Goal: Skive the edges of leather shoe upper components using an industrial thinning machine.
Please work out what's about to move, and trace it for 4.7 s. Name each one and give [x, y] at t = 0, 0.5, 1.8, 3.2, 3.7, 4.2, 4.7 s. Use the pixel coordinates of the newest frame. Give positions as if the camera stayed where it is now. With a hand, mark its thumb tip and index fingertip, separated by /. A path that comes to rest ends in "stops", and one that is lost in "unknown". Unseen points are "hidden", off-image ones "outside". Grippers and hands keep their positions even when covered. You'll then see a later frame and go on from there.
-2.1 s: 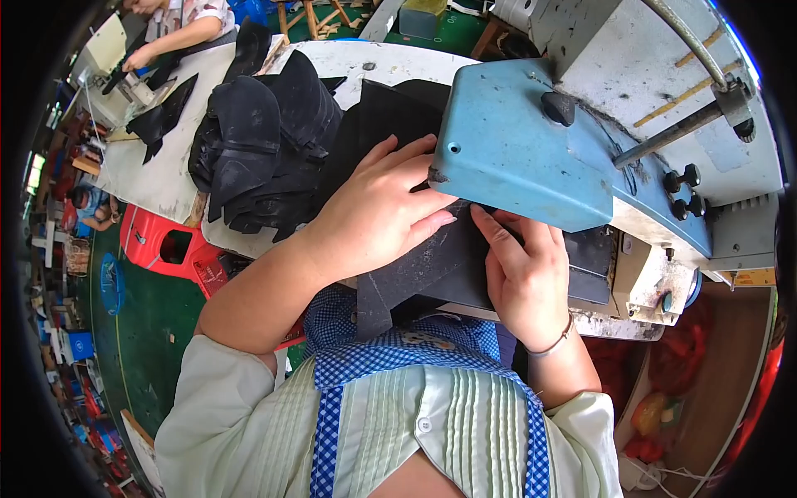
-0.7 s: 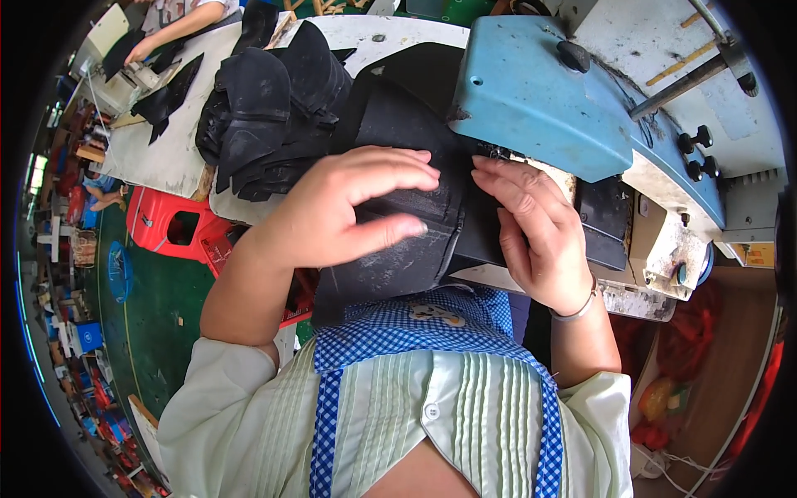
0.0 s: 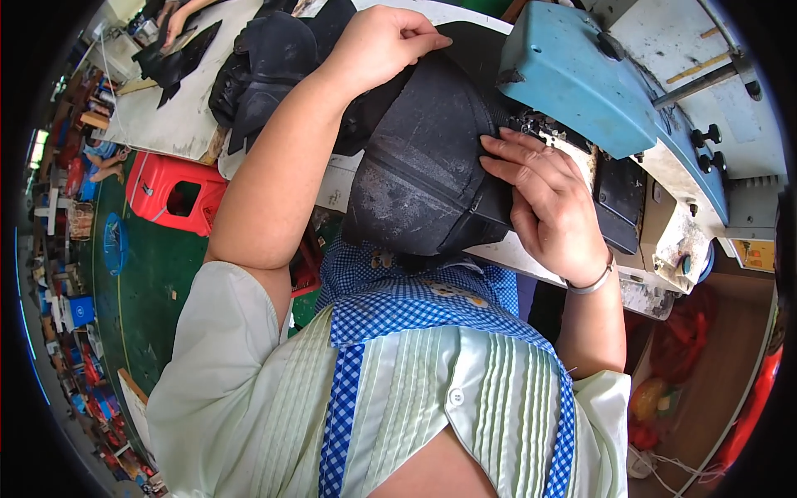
black leather shoe upper piece: [423, 168] [422, 195] hidden hidden hidden hidden [441, 244]
black leather shoe upper piece: [271, 68] [274, 70] [424, 206] [463, 208] [469, 207] [457, 182] [451, 177]
left hand: [437, 42]/[433, 47] [267, 115]/[261, 127] [376, 141]/[390, 111] [460, 205]/[489, 152] [471, 193]/[492, 135] [476, 160]/[495, 117] [475, 154]/[488, 128]
right hand: [520, 199]/[492, 165] [459, 262]/[446, 245] [513, 221]/[504, 173] [535, 182]/[525, 162] [531, 182]/[522, 161] stops

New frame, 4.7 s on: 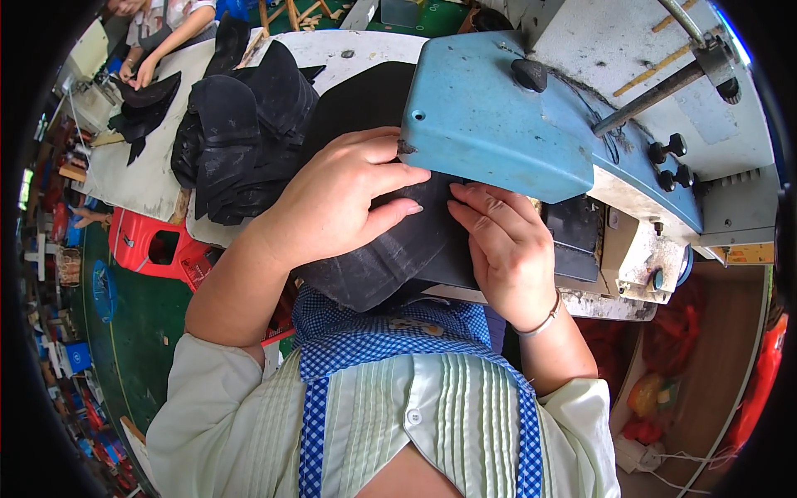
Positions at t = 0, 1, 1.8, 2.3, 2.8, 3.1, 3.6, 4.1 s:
black leather shoe upper piece: [380, 243] [383, 233] [376, 209] [376, 196] [379, 181] [367, 166] [274, 291] [312, 301]
left hand: [409, 209]/[420, 179] [404, 225]/[422, 201] [424, 227]/[433, 180] [427, 209]/[436, 159] [425, 183]/[426, 137] [402, 157]/[398, 110] [247, 289]/[274, 240] [234, 287]/[278, 240]
right hand: [477, 228]/[458, 203] [478, 229]/[459, 204] [479, 224]/[462, 189] [485, 218]/[456, 178] [487, 219]/[460, 181] [484, 215]/[470, 193] [446, 316]/[465, 184] [473, 305]/[472, 322]

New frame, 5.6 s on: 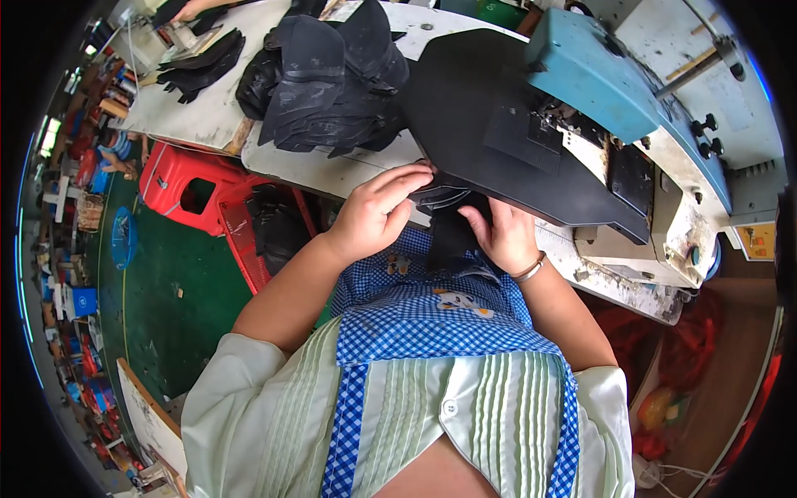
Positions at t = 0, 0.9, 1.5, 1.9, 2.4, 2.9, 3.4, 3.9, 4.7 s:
black leather shoe upper piece: hidden hidden [365, 245] [385, 241] [380, 283] [400, 281] [382, 260] [393, 233] hidden
black leather shoe upper piece: [446, 212] [357, 238] [393, 306] [396, 303] [470, 317] [420, 321] [424, 330] [395, 301] [465, 226]
left hand: [410, 206]/[429, 183] [303, 232]/[302, 205] [352, 202]/[374, 216] [382, 227]/[396, 201] [394, 271]/[398, 226] [403, 265]/[409, 242] [374, 230]/[390, 187] [366, 211]/[394, 177] [288, 101]/[283, 96]
right hand: [469, 206]/[475, 186] [458, 230]/[471, 150] [459, 270]/[453, 257] [452, 273]/[456, 254] [464, 258]/[451, 225] [455, 257]/[468, 241] [494, 328]/[476, 177] [468, 273]/[453, 195] [518, 216]/[499, 197]

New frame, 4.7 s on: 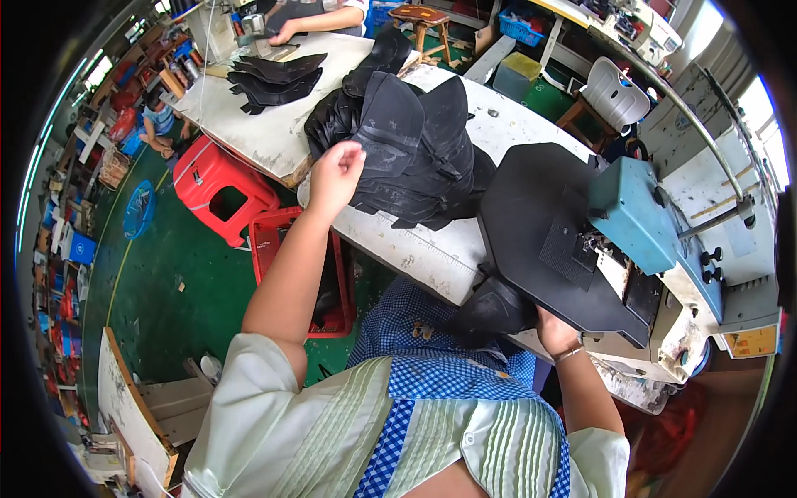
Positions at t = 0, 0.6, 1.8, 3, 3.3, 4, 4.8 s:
black leather shoe upper piece: [389, 128] [383, 130] [541, 288] [558, 282] [559, 283] [559, 272] [555, 261]
left hand: [360, 157]/[355, 149] [359, 127]/[346, 127] [535, 286]/[554, 251] [548, 281]/[564, 249] [554, 278]/[569, 246] [549, 265]/[566, 239] [541, 266]/[558, 240]
right hand: [539, 310]/[527, 291] outside [567, 301]/[569, 272] [575, 295]/[577, 271] [575, 293]/[578, 274] [578, 289]/[578, 267] [578, 291]/[578, 267]

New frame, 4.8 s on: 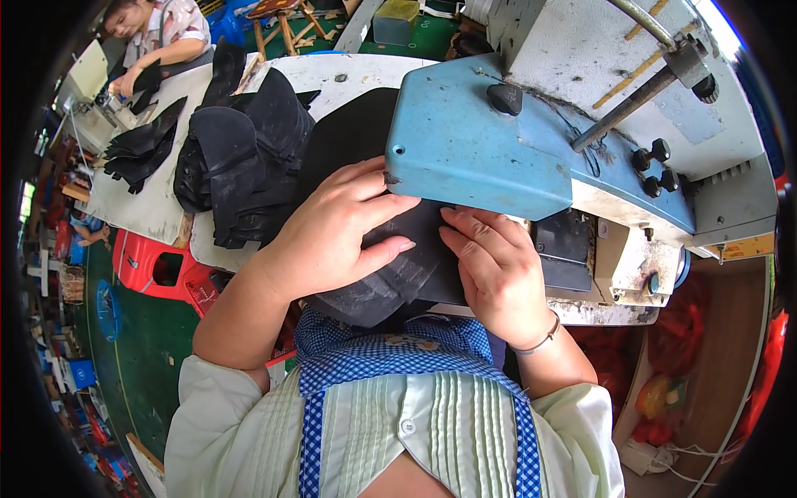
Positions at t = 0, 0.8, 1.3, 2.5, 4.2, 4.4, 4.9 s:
black leather shoe upper piece: [380, 255] [371, 245] [370, 238] [373, 205] [385, 307] [395, 315] [395, 315]
left hand: [400, 248]/[411, 207] [400, 253]/[413, 239] [420, 256]/[423, 219] [418, 214]/[423, 168] [312, 267]/[314, 261] [360, 267]/[362, 253] [283, 250]/[281, 241]
right hand: [467, 256]/[451, 231] [466, 255]/[449, 231] [470, 250]/[451, 220] [467, 249]/[448, 206] [433, 274]/[430, 263] [512, 317]/[534, 305] [645, 136]/[655, 147]

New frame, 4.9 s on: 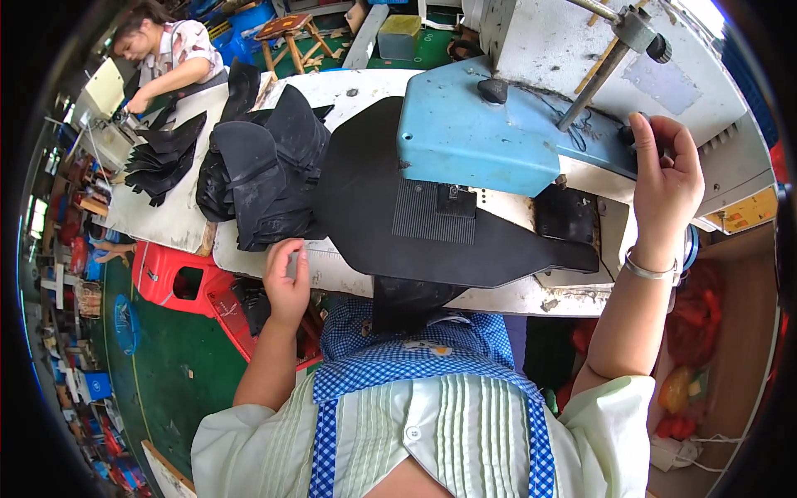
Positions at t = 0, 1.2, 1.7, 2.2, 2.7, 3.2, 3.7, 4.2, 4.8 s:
black leather shoe upper piece: [253, 172] [344, 329] [370, 297] [391, 292] [400, 270] [396, 258] [387, 248] [382, 242] [377, 236]
left hand: [303, 253]/[301, 244] [306, 317]/[310, 276] [332, 274]/[344, 245] [412, 265]/[425, 218] [412, 252]/[433, 211] [410, 232]/[429, 199] [409, 223]/[424, 189] [413, 230]/[427, 197] [415, 235]/[425, 216]
right hand: [631, 115]/[643, 125] [409, 307]/[384, 319] [449, 282]/[434, 262] [464, 256]/[448, 226] [471, 248]/[457, 217] [470, 245]/[455, 213] [470, 245]/[457, 214] [475, 239]/[455, 217] [477, 235]/[456, 215]

